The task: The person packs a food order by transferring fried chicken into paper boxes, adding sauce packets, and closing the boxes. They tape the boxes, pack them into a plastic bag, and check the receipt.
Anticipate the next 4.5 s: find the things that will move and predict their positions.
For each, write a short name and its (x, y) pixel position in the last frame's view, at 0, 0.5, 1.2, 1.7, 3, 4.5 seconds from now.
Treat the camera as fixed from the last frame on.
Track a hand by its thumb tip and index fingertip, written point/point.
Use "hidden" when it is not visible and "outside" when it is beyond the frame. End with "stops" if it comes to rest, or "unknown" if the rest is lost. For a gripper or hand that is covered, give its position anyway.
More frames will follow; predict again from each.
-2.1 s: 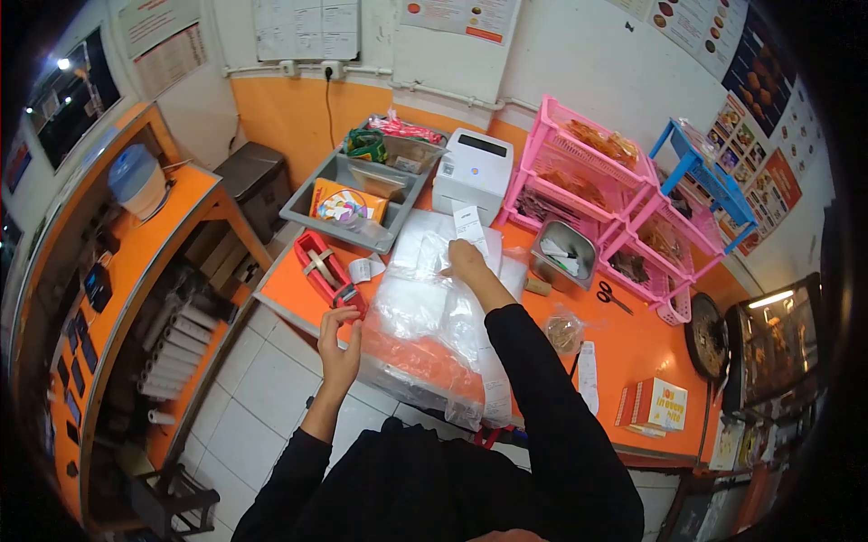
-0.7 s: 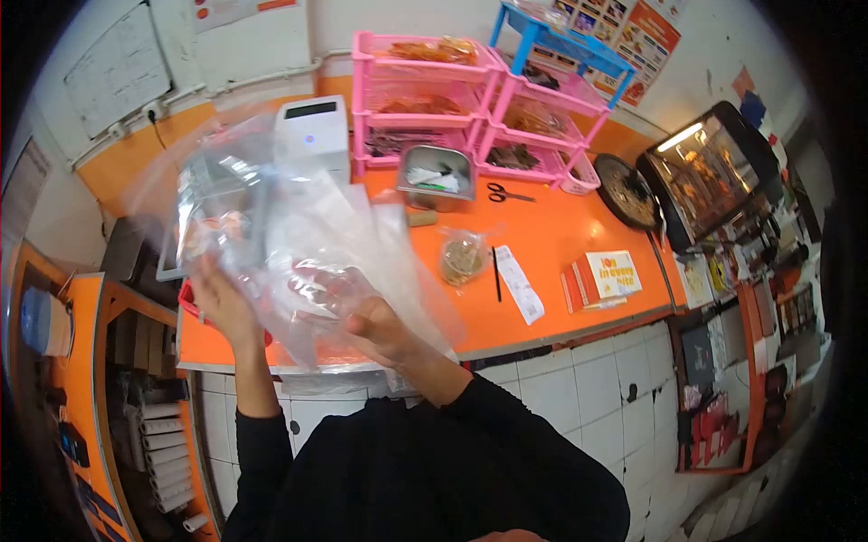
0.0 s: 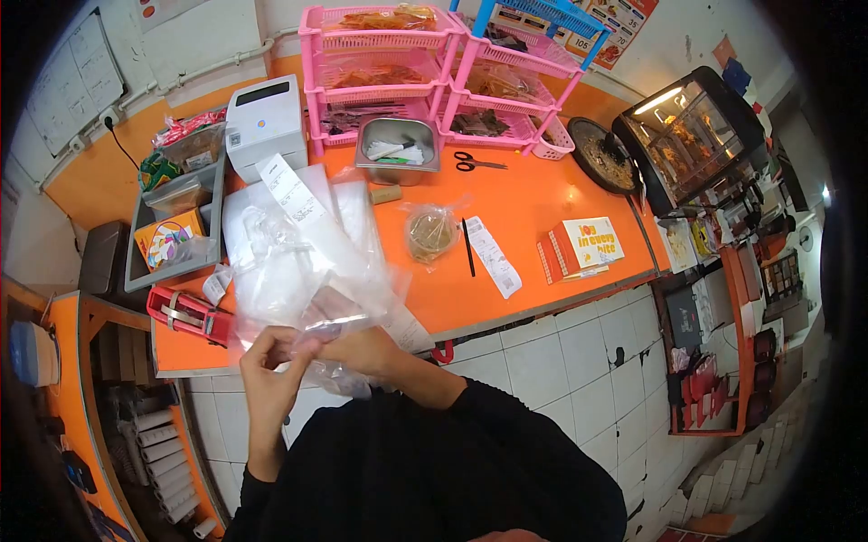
clear plastic carrier bag: (319, 329) (388, 309) (593, 140) (547, 182) (554, 195) (549, 189)
printed paper food box: (589, 244) (589, 244) (589, 244) (589, 244) (549, 166) (555, 191)
printed paper food box: (552, 259) (552, 259) (552, 259) (552, 259) (552, 259) (536, 174)
left hand: (302, 343)/(291, 336) (303, 341)/(259, 348) (551, 119)/(539, 106) (533, 176)/(536, 159) (513, 197)/(506, 169) (502, 165)/(500, 169)
right hand: (304, 340)/(307, 325) (525, 238)/(526, 246) (599, 153)/(615, 133) (575, 215)/(543, 173) (569, 195)/(546, 143) (565, 194)/(541, 153)

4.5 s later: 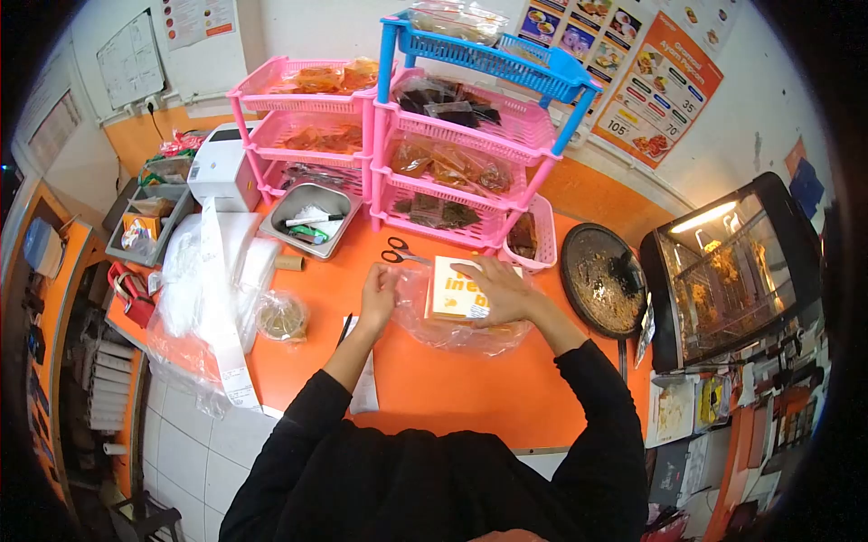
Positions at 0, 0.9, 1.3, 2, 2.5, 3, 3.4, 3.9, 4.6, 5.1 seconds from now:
clear plastic carrier bag: (458, 314) (483, 291) (479, 301) (464, 295) (466, 301) (477, 313) (481, 306) (439, 298) (373, 320) (367, 331)
printed paper food box: (458, 320) (467, 323) (452, 340) (426, 344) (426, 344) hidden hidden hidden hidden hidden
printed paper food box: (468, 289) (477, 288) (458, 307) (450, 317) (450, 317) (450, 317) (464, 320) (435, 318) (363, 325) (352, 334)
short paper receipt: (364, 379) (364, 379) (364, 379) (367, 378) (460, 297) (470, 302) (470, 302) hidden hidden hidden
left hand: (398, 269)/(397, 273) (435, 235)/(434, 239) (435, 187)/(441, 196) (409, 215)/(415, 202) (417, 228)/(418, 194) (445, 311)/(453, 286) (435, 307)/(450, 284) (428, 344)/(424, 275) (380, 317)/(382, 289) (359, 336)/(366, 313)
right hand: (477, 328)/(455, 265) (562, 257)/(552, 251) (591, 247)/(584, 239) (419, 389)/(395, 387) (496, 300)/(479, 300) (508, 316)/(509, 303) (541, 349)/(544, 257) (432, 291)/(435, 265) (332, 239)/(311, 202) (335, 228)/(330, 222)

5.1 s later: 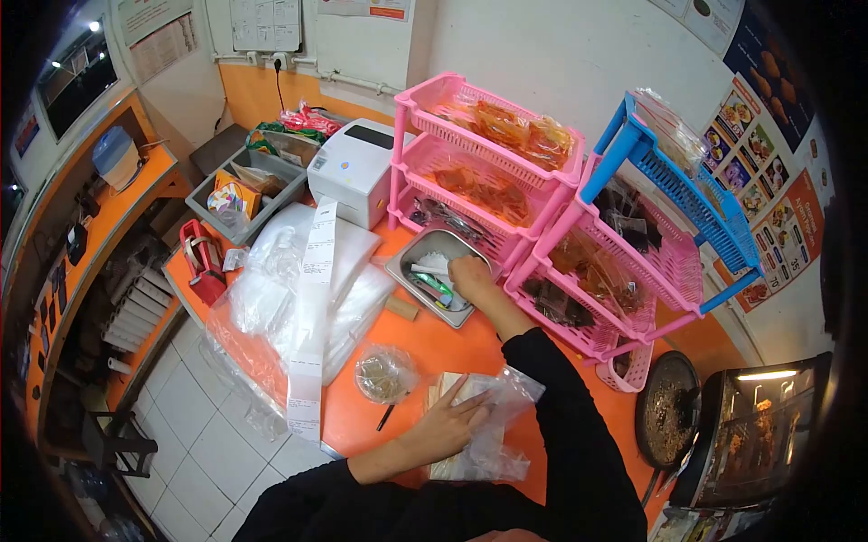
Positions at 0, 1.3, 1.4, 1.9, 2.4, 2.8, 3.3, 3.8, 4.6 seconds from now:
left hand: (466, 428)/(484, 409) (463, 441)/(479, 431) (464, 441)/(475, 431) (466, 432)/(454, 422) (469, 441)/(474, 431) (477, 437)/(475, 432) (474, 438)/(475, 431) (471, 434)/(466, 424) (305, 446)/(289, 438)
right hand: (458, 285)/(456, 277) (492, 425)/(493, 417) (489, 427)/(491, 421) (478, 444)/(480, 426) (482, 425)/(480, 418) (493, 432)/(490, 424) (492, 431)/(489, 423) (487, 433)/(486, 429) (450, 523)/(453, 516)

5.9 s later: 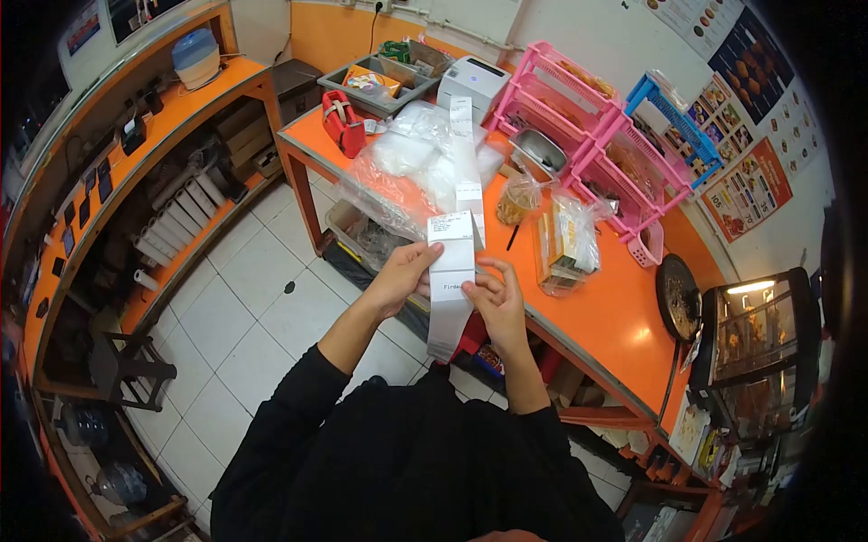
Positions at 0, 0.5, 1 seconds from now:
long curled paper receipt: (450, 278) (465, 282) (457, 295)
left hand: (438, 246)/(451, 255) (457, 250)/(470, 256) (433, 258)/(437, 265)
right hand: (468, 283)/(479, 258) (489, 284)/(495, 271) (524, 300)/(529, 298)

